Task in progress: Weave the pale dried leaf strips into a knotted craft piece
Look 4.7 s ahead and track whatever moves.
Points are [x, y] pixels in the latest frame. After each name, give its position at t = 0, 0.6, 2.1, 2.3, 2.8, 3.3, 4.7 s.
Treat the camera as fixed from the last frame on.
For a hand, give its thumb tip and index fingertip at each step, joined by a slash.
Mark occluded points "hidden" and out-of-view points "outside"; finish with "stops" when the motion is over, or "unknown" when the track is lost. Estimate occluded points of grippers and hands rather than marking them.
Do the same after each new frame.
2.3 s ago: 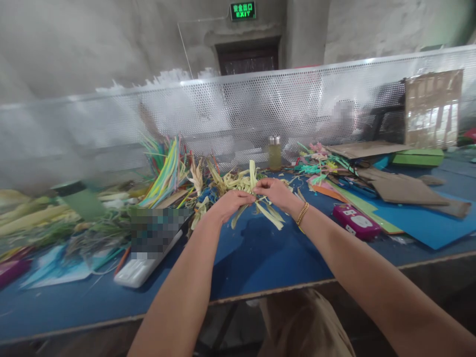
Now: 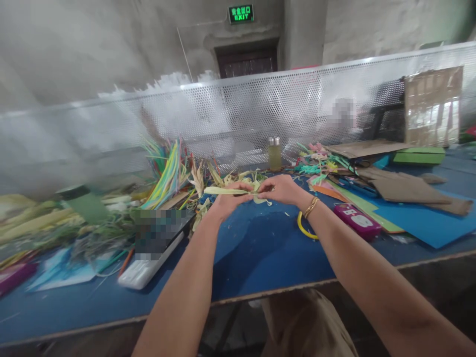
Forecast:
left hand: [253, 197]/[251, 192] [256, 197]/[252, 196] [262, 204]/[260, 205] [265, 209]/[260, 210] [253, 189]/[252, 181] [251, 188]/[251, 181] [252, 191]/[252, 186]
right hand: [259, 194]/[260, 194] [257, 196]/[257, 196] [252, 188]/[253, 194] [251, 186]/[252, 195] [253, 186]/[262, 186] [252, 191]/[262, 199] [257, 187]/[252, 190]

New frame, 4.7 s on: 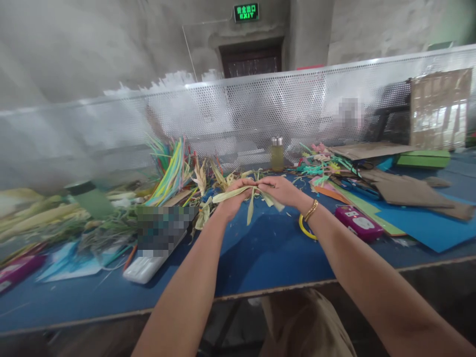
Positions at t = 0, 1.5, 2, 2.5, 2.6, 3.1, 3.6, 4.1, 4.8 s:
pale woven dried-leaf craft piece: [254, 187] [265, 188] [265, 190] [267, 186] [264, 188] [255, 192] [255, 195] [253, 197] [260, 202]
right hand: [260, 188]/[255, 190] [265, 188]/[267, 189] [262, 189]/[266, 191] [265, 186]/[268, 190] [263, 188]/[266, 190] [259, 195]/[259, 194] [257, 197]/[257, 199] [258, 199]/[257, 201] [252, 196]/[260, 203]

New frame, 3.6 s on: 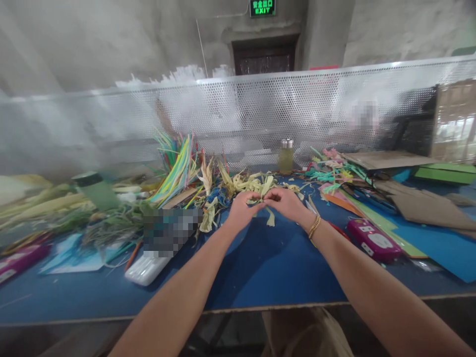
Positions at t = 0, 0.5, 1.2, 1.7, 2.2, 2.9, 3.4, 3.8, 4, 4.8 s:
pale woven dried-leaf craft piece: [263, 199] [261, 202] [269, 207] [266, 208] [259, 198] [258, 202] [262, 203] stops
left hand: [264, 203]/[262, 199] [262, 205]/[257, 207] [271, 211]/[270, 210] [270, 212]/[264, 210] [261, 199]/[258, 197] [263, 206]/[260, 203] [263, 205]/[261, 202] [261, 201]/[257, 196] [260, 201]/[258, 195] [262, 203]/[260, 200]
right hand: [266, 202]/[266, 204] [266, 204]/[265, 206] [261, 201]/[268, 208] [260, 198]/[264, 206] [264, 194]/[266, 196] [264, 205]/[263, 205] [266, 202]/[266, 202] [258, 204]/[266, 208] [260, 204]/[265, 211] [270, 191]/[271, 198]

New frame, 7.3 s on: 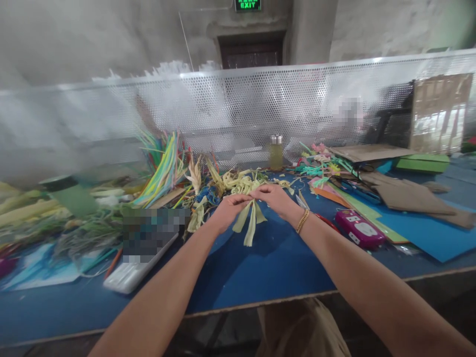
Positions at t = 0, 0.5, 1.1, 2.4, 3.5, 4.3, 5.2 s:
left hand: [253, 202]/[254, 201] [254, 204]/[248, 207] [247, 194]/[245, 197] [249, 199]/[247, 198] [252, 200]/[248, 199] [244, 191]/[239, 196] [246, 192]/[241, 195]
right hand: [250, 192]/[254, 200] [247, 194]/[256, 202] [249, 201]/[256, 202] [256, 198]/[259, 206] [250, 193]/[252, 197] [244, 203]/[252, 203] [250, 199]/[251, 204]

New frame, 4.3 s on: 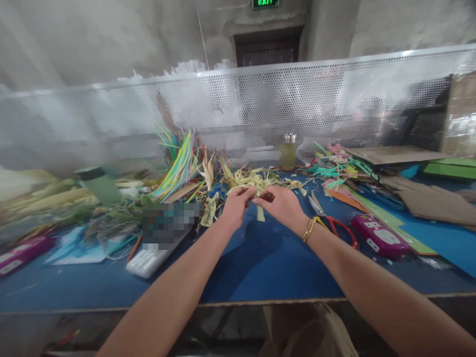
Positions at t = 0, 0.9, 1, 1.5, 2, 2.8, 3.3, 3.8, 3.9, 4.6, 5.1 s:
right hand: [256, 201]/[264, 202] [262, 197]/[263, 203] [262, 197]/[262, 202] [268, 191]/[268, 194] [264, 193]/[263, 195] [263, 193]/[265, 198] [265, 193]/[265, 196] [266, 193]/[264, 195] [266, 194]/[264, 196] [264, 196]/[264, 199] [260, 198]/[258, 197]

